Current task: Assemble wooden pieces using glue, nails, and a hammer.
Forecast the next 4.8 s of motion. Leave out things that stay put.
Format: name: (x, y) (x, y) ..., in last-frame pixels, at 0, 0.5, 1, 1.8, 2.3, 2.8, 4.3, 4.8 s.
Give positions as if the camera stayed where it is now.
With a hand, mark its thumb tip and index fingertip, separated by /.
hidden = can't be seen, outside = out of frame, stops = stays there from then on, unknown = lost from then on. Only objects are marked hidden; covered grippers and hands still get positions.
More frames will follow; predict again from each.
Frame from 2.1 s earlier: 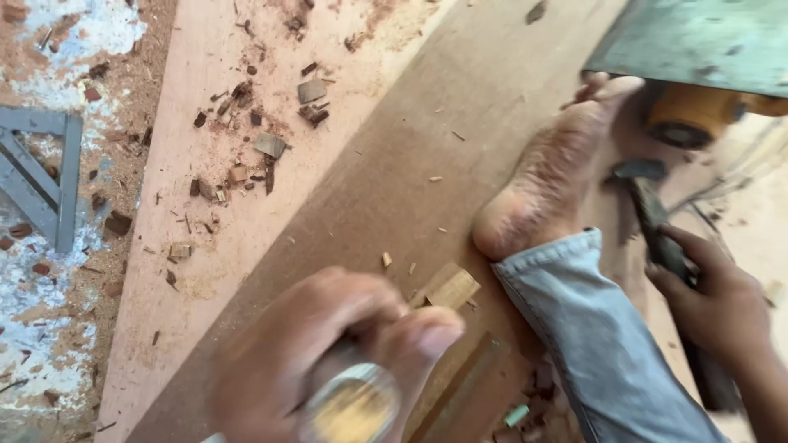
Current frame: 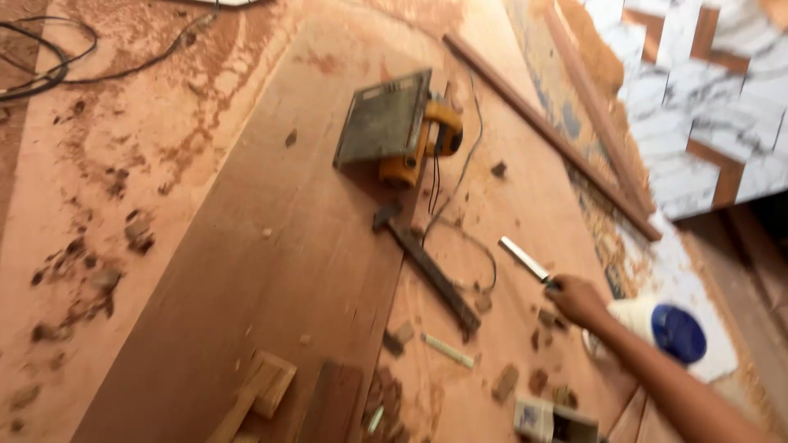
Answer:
hammer with dark handle: (425, 265) (425, 265) (425, 265) (457, 271) hidden hidden (541, 320) (541, 320)
steel chisel with teal band: (542, 274) (556, 291) stops
yellow circular saw: (400, 129) (410, 138) (528, 172) (539, 175) stops
blue glue jar lid: (678, 332) (678, 332) hidden hidden hidden hidden (672, 356) (699, 361)
right hand: (545, 291)/(551, 287) (434, 136)/(436, 132) (546, 169)/(547, 169) (471, 291)/(459, 285) (372, 237)/(361, 210) (430, 69)/(455, 56) (676, 367)/(688, 313) (647, 325)/(626, 269)

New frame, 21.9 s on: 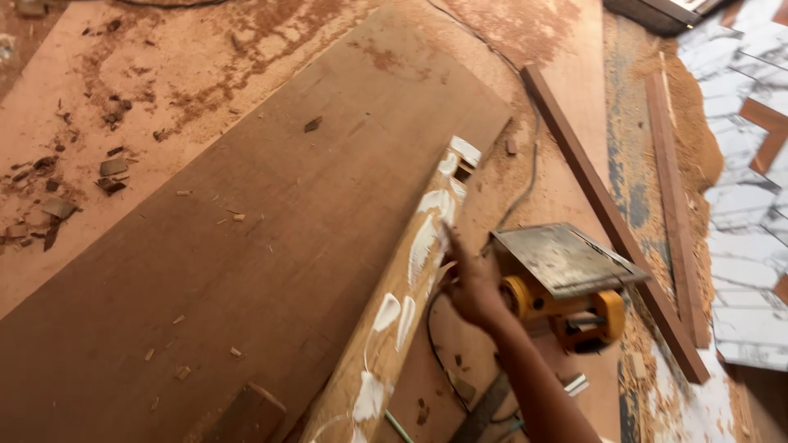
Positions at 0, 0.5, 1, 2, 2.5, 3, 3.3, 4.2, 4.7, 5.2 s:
light notched wooden piece: hidden hidden (431, 361) (485, 388) (502, 372) (500, 362) (499, 361) (496, 363) (488, 357) (483, 355)
right hand: (451, 283)/(449, 222) (471, 318)/(422, 265) outside/(434, 405) outside outside/(512, 377) outside outside/(506, 377) (530, 392)/(519, 363) (532, 410)/(517, 372) (464, 389)/(508, 313)

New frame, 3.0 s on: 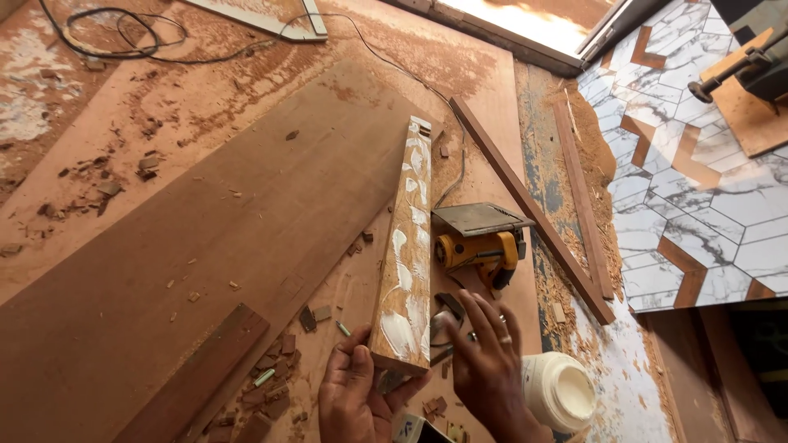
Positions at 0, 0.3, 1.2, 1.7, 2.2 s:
right hand: (449, 347)/(445, 303) (407, 346)/(427, 276) (452, 295)/(440, 272) (457, 311)/(437, 275) (405, 300)/(429, 238)

